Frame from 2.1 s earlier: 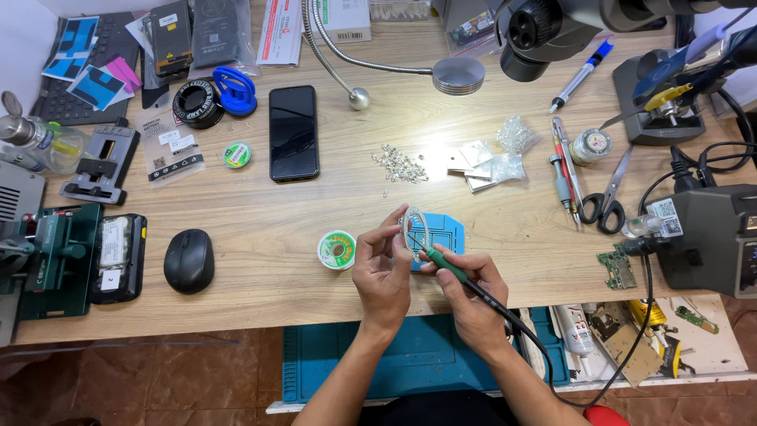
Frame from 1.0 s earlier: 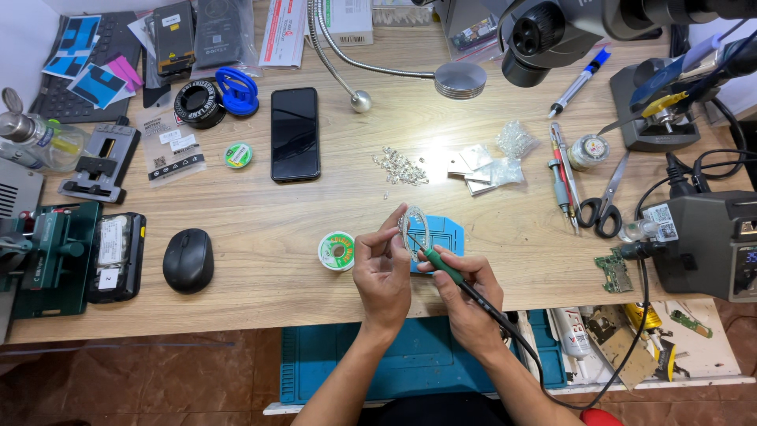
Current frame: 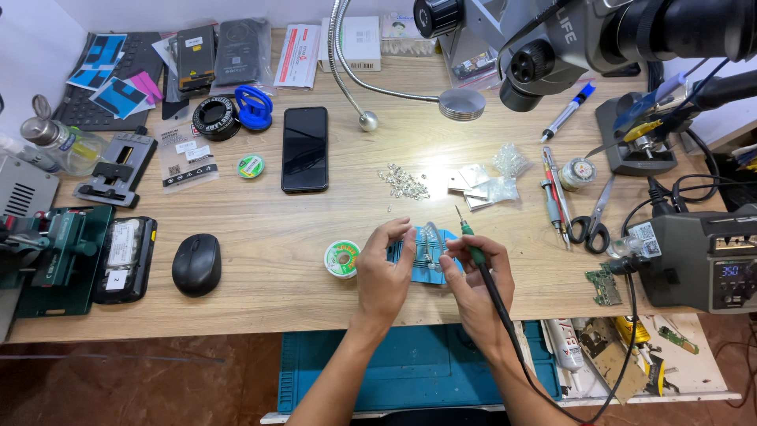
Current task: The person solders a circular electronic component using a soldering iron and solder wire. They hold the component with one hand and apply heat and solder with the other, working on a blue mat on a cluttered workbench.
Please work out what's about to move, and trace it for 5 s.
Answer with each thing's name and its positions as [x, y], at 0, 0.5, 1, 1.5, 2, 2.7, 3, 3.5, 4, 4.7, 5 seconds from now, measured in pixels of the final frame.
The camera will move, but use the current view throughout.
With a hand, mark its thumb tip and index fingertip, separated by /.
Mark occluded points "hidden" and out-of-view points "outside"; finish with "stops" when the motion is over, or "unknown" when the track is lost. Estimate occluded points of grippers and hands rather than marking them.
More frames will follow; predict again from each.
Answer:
white ring-shaped LED circuit board: [432, 245] [420, 253] [414, 259] [411, 259] [415, 258] [417, 263] [415, 251] stops
green and black soldering iron: [479, 258] [459, 264] [448, 276] [444, 272] [462, 282] [458, 283] stops
left hand: [412, 231]/[409, 226] [420, 252]/[420, 240] [407, 265]/[405, 246] [405, 263]/[401, 249] [406, 262]/[404, 238] [411, 269]/[405, 244] [406, 256]/[403, 230] [400, 258]/[401, 230] [402, 257]/[401, 231] [400, 258]/[401, 230] [398, 259]/[401, 224]
right hand: [442, 256]/[465, 236] [427, 276]/[444, 253] [419, 288]/[434, 266] [416, 287]/[429, 265] [450, 280]/[449, 266] [448, 290]/[449, 262] [441, 288]/[440, 265] [442, 284]/[434, 266] [439, 282]/[430, 267] [441, 277]/[431, 263] [441, 275]/[432, 259]

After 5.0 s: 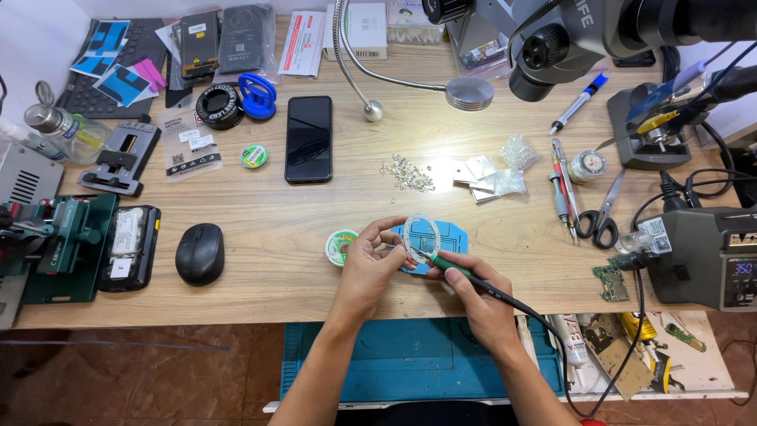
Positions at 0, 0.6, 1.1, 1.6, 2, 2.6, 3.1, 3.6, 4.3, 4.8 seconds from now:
white ring-shaped LED circuit board: [421, 238] [433, 231] [445, 220] [436, 230] [428, 235] [428, 235] [429, 234] [433, 232] [430, 234] [427, 237]
green and black soldering iron: [459, 272] [470, 258] [485, 240] [485, 242] [466, 262] [463, 266] [463, 264] [464, 263] [472, 256] [461, 266]
left hand: [402, 251]/[405, 217] [404, 239]/[418, 207] [413, 227]/[432, 197] [423, 234]/[424, 206] [416, 237]/[419, 213] [415, 240]/[417, 219] [415, 238]/[416, 217] [410, 240]/[417, 210] [418, 237]/[418, 214] [407, 245]/[411, 219]
right hand: [446, 269]/[437, 252] [461, 256]/[453, 239] [480, 237]/[472, 220] [483, 239]/[471, 221] [458, 261]/[454, 246] [453, 262]/[453, 258] [454, 260]/[452, 255] [452, 256]/[453, 251] [455, 250]/[457, 233] [447, 263]/[448, 247]

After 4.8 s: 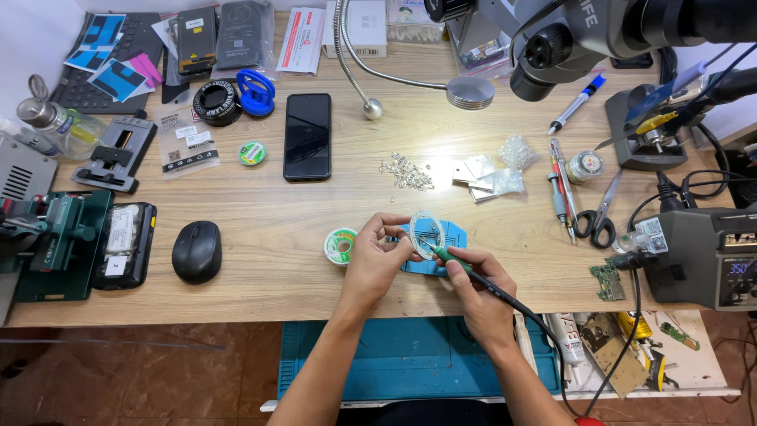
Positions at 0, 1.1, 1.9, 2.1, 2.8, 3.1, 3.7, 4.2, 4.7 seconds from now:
white ring-shaped LED circuit board: [427, 235] [428, 235] [427, 236] [427, 236] [423, 236] [430, 236] [446, 222] [432, 232] [418, 242]
green and black soldering iron: [460, 265] [457, 265] [456, 264] [453, 266] [469, 255] [469, 252] [492, 237] [474, 248] [460, 256]
left hand: [407, 244]/[411, 218] [407, 243]/[410, 218] [407, 247]/[414, 222] [407, 246]/[413, 221] [405, 237]/[409, 216] [418, 240]/[424, 217] [418, 235]/[423, 225] [423, 235]/[415, 205] [419, 251]/[422, 212]
right hand: [447, 262]/[448, 245] [447, 261]/[446, 248] [443, 260]/[443, 248] [443, 262]/[442, 249] [460, 250]/[453, 234] [436, 254]/[452, 231] [459, 240]/[478, 219] [440, 254]/[457, 236] [429, 263]/[440, 245]

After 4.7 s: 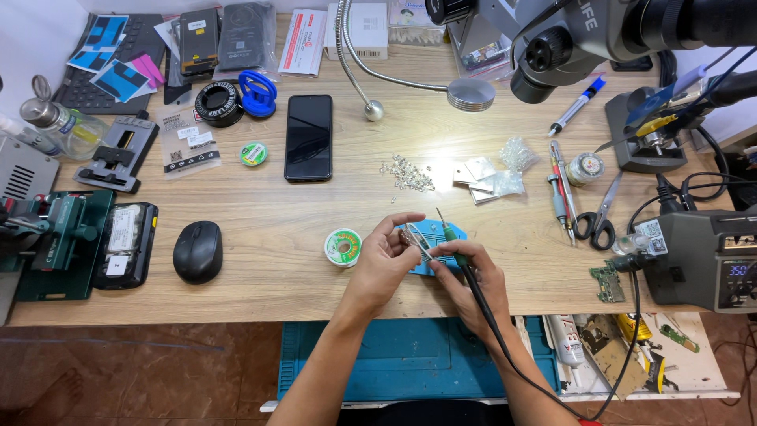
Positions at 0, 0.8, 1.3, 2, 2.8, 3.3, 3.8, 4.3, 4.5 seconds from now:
white ring-shaped LED circuit board: [419, 243] [412, 241] [412, 240] [414, 238] [415, 239] [418, 240] [445, 229] [428, 236] [425, 236]
green and black soldering iron: [460, 257] [454, 269] [449, 272] [447, 268] [445, 268] [465, 258] [488, 242] [465, 254] [470, 253]
left hand: [419, 251]/[423, 213] [400, 254]/[400, 216] [395, 252]/[398, 214] [396, 250]/[400, 212] [396, 250]/[402, 210] [398, 253]/[404, 214] [424, 235]/[424, 219] [425, 243]/[422, 211] [411, 247]/[413, 213]
right hand: [429, 264]/[440, 246] [445, 269]/[448, 250] [439, 270]/[443, 260] [434, 267]/[438, 256] [431, 267]/[434, 255] [449, 256]/[444, 240] [459, 246]/[475, 223] [434, 260]/[446, 240] [455, 253]/[455, 231]

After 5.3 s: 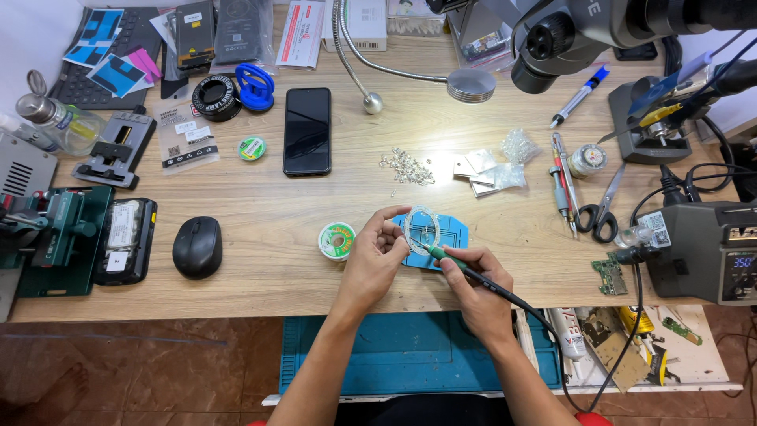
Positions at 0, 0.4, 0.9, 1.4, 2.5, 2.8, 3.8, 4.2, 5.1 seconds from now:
right hand: [442, 260]/[447, 250] [437, 261]/[445, 250] [428, 260]/[436, 248] [433, 261]/[441, 249] [448, 263]/[440, 245] stops

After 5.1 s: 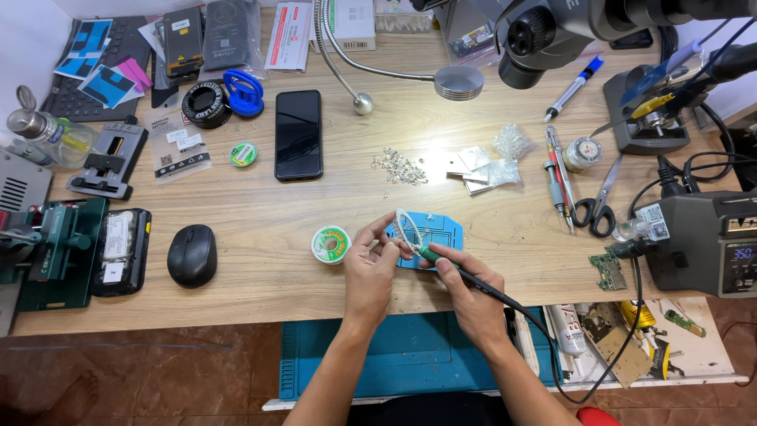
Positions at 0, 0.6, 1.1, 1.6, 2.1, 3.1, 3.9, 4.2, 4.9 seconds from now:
green and black soldering iron: [446, 265] [457, 251] [443, 253] [449, 260] [446, 263] [441, 258] [446, 257] [445, 257] [456, 253]
left hand: [394, 250]/[393, 212] [401, 231]/[397, 202] [410, 253]/[405, 210] [395, 248]/[392, 215] [394, 244]/[394, 212] [390, 235]/[387, 202] [393, 235]/[393, 202] [392, 234]/[392, 202] [388, 239]/[391, 205]
right hand: [437, 258]/[428, 244] [426, 250]/[436, 227] [413, 255]/[422, 231] [435, 257]/[438, 245] [430, 260]/[434, 250] [424, 257]/[430, 242] [429, 258]/[434, 241] [426, 260]/[430, 241] [435, 252]/[434, 230]

